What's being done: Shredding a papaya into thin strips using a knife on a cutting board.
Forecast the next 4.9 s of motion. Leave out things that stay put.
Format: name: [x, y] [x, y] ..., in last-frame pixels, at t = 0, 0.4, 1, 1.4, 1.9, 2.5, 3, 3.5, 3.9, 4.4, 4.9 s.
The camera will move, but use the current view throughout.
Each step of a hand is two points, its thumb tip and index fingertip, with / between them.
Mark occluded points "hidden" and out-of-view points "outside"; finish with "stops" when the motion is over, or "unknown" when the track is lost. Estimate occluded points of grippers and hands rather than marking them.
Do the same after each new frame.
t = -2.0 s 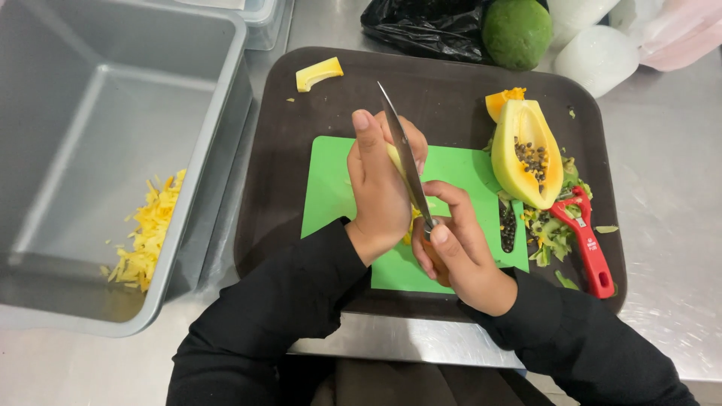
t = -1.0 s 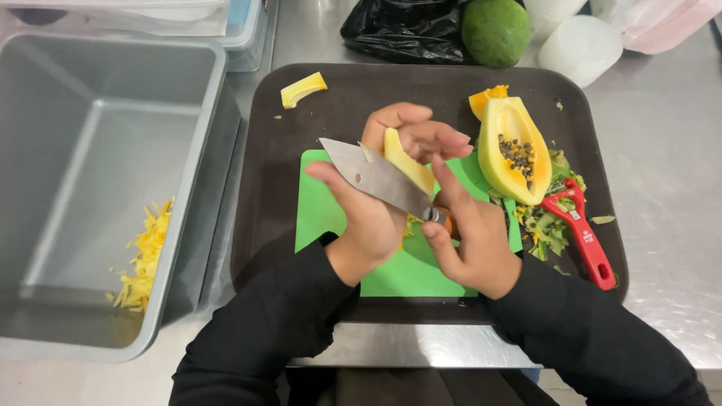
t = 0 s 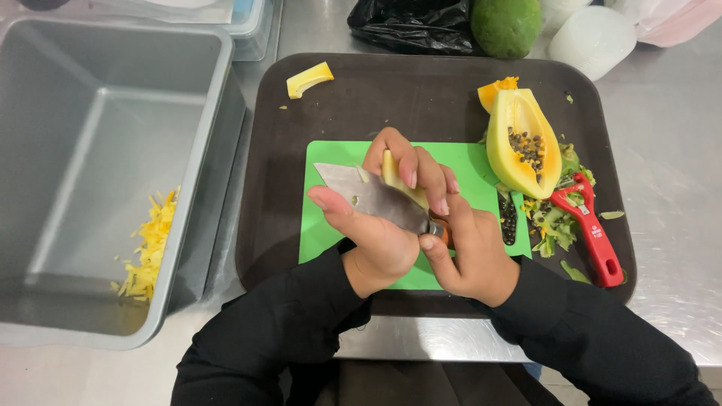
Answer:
kitchen knife with wooden handle: [389, 204] [384, 205] [461, 149] [446, 157] [436, 172] [435, 162] [462, 174] [473, 179] [470, 187] [461, 195] [448, 183]
peeled papaya slice: [398, 180] [389, 177] [436, 137] [432, 144] [432, 174] [442, 186] [453, 189] [459, 187] [455, 188] [450, 197] [446, 193]
left hand: [312, 201]/[405, 182] [302, 197]/[400, 186] [425, 144]/[428, 105] [371, 102]/[346, 105] [409, 176]/[414, 167] [421, 170]/[429, 175] [435, 163]/[437, 173] [438, 165]/[443, 172] [432, 166]/[438, 173] [427, 173]/[428, 186] [424, 170]/[424, 184]
right hand: [427, 241]/[433, 206] [426, 241]/[434, 213] [480, 205]/[442, 158] [446, 202]/[444, 149] [453, 206]/[452, 181] [458, 208]/[443, 170] [480, 206]/[468, 164] [499, 211]/[481, 178] [497, 223]/[478, 182] [496, 232]/[472, 193] [477, 214]/[453, 179]

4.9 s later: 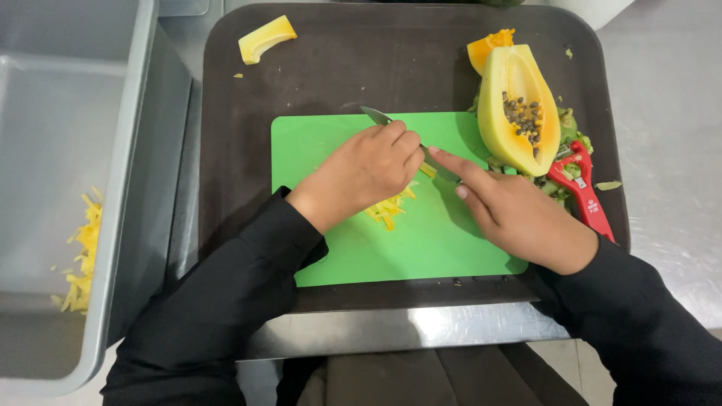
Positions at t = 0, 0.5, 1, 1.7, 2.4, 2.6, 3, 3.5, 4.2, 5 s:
kitchen knife with wooden handle: [429, 157] [385, 135] [419, 161] [422, 173] [416, 163] [429, 161] [441, 164] [455, 175] [439, 167] [418, 150]
peeled papaya slice: [426, 169] [415, 165] [403, 162] [415, 177] [413, 166] [418, 167] [429, 172] [431, 170] [427, 169] [422, 167]
left hand: [400, 143]/[401, 160] [401, 160]/[404, 167] [381, 133]/[370, 145] [376, 148]/[386, 164] [378, 136]/[386, 152] [380, 134]/[390, 150] [395, 148]/[406, 154] [384, 154]/[410, 150] [381, 151]/[398, 150] [371, 148]/[391, 151]
right hand: [461, 192]/[434, 152] [444, 186]/[417, 149] [451, 199]/[425, 152] [460, 220]/[435, 174] [456, 213]/[432, 166] [465, 207]/[442, 160] [476, 212]/[455, 165] [496, 221]/[471, 175] [473, 213]/[453, 167] [450, 195]/[428, 147]

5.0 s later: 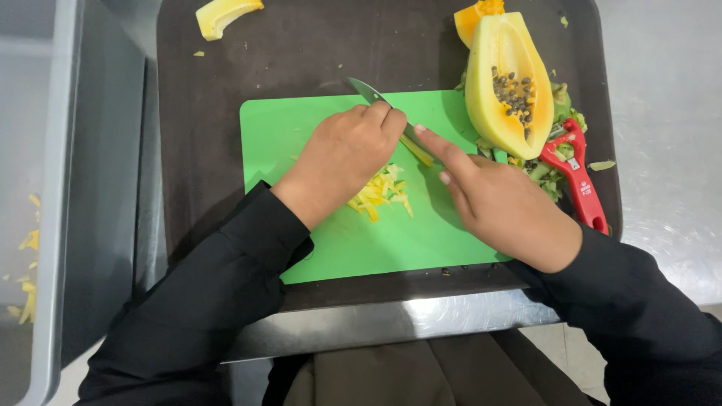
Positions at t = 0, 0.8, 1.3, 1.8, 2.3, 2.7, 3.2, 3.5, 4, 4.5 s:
kitchen knife with wooden handle: [411, 132] [421, 135] [435, 141] [448, 141] [460, 155] [454, 161] [435, 152] [424, 144] [451, 162] [507, 140]
peeled papaya slice: [415, 150] [423, 151] [435, 159] [439, 157] [438, 155] [435, 155] [428, 154] [428, 160] [422, 153] [428, 143]
left hand: [360, 130]/[382, 133] [370, 126]/[390, 131] [380, 132]/[395, 146] [375, 138]/[394, 150] [374, 139]/[396, 145] [377, 138]/[398, 141] [367, 139]/[389, 147] [367, 137]/[390, 147] [366, 136]/[384, 140] [409, 155]/[429, 123]
right hand: [445, 180]/[421, 129] [452, 168]/[428, 119] [471, 179]/[444, 132] [491, 181]/[462, 131] [501, 205]/[478, 152] [492, 211]/[468, 160] [473, 203]/[448, 151] [461, 193]/[436, 143] [499, 209]/[467, 162] [550, 200]/[533, 140]

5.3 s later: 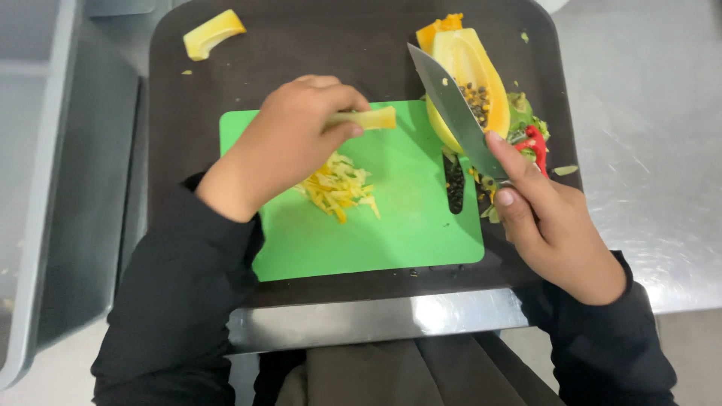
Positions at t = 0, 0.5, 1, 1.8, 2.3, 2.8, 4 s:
kitchen knife with wooden handle: [468, 135] [384, 188] [356, 127] [372, 136] [366, 139] [300, 238] [264, 233]
peeled papaya slice: [361, 120] [276, 174] [330, 207] [328, 210] [324, 202] [128, 122] [135, 136]
left hand: [358, 124]/[364, 113] [269, 174]/[271, 188] [323, 211]/[318, 226] [328, 217]/[328, 212] [326, 217]/[324, 214] [130, 133]/[149, 137] [138, 140]/[158, 147]
right hand: [507, 196]/[496, 141] [428, 229]/[401, 177] [340, 200]/[368, 107] [345, 207]/[388, 118] [341, 213]/[380, 122] [330, 284]/[304, 221] [302, 288]/[270, 233]

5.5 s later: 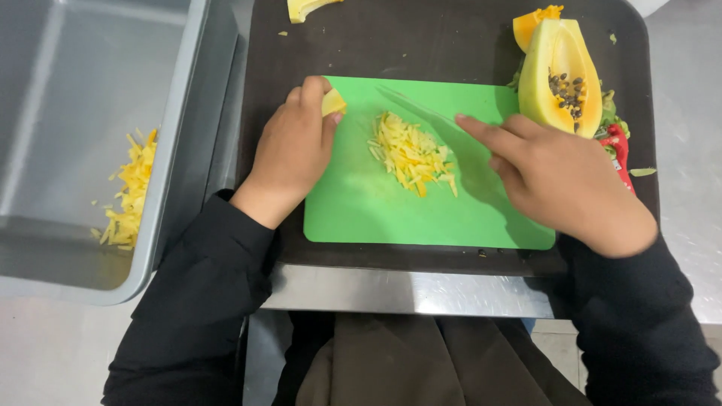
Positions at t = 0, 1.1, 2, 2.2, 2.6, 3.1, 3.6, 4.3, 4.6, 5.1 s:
kitchen knife with wooden handle: [444, 121] [478, 208] [398, 193] [411, 173] [411, 178] [416, 183] [417, 191] [416, 199] [413, 196] [416, 186]
peeled papaya slice: [332, 105] [329, 101] [323, 104] [322, 103] [350, 133] [363, 147] [378, 165] stops
left hand: [335, 115]/[326, 95] [329, 111]/[318, 103] [322, 117]/[309, 102] [320, 116]/[307, 100] [345, 142]/[332, 134] [361, 158]/[348, 145] [370, 176]/[365, 165] [370, 172]/[368, 172] [371, 175]/[369, 174] [376, 174]/[370, 172]
right hand: [501, 158]/[465, 118] [557, 229]/[498, 210] [436, 257]/[407, 201] [433, 234]/[419, 177] [436, 240]/[421, 183] [444, 250]/[429, 188] [440, 260]/[431, 200] [444, 270]/[430, 215] [449, 267]/[428, 213] [449, 253]/[431, 198]

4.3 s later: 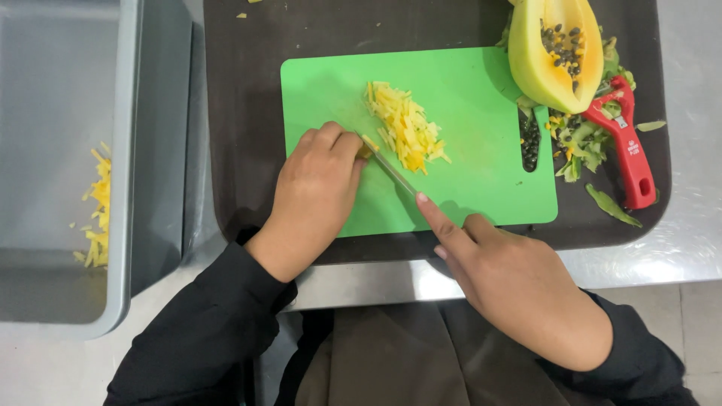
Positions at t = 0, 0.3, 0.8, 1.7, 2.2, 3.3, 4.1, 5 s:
kitchen knife with wooden handle: [406, 185] [403, 181] [404, 170] [391, 161] [385, 166] [368, 150] [413, 181] [383, 168]
right hand: [442, 256]/[422, 201] [447, 253]/[419, 199] [445, 238]/[421, 182] [437, 228]/[409, 175] [428, 234]/[401, 181] [408, 216]/[383, 161] [452, 247]/[437, 182] [449, 245]/[403, 187]

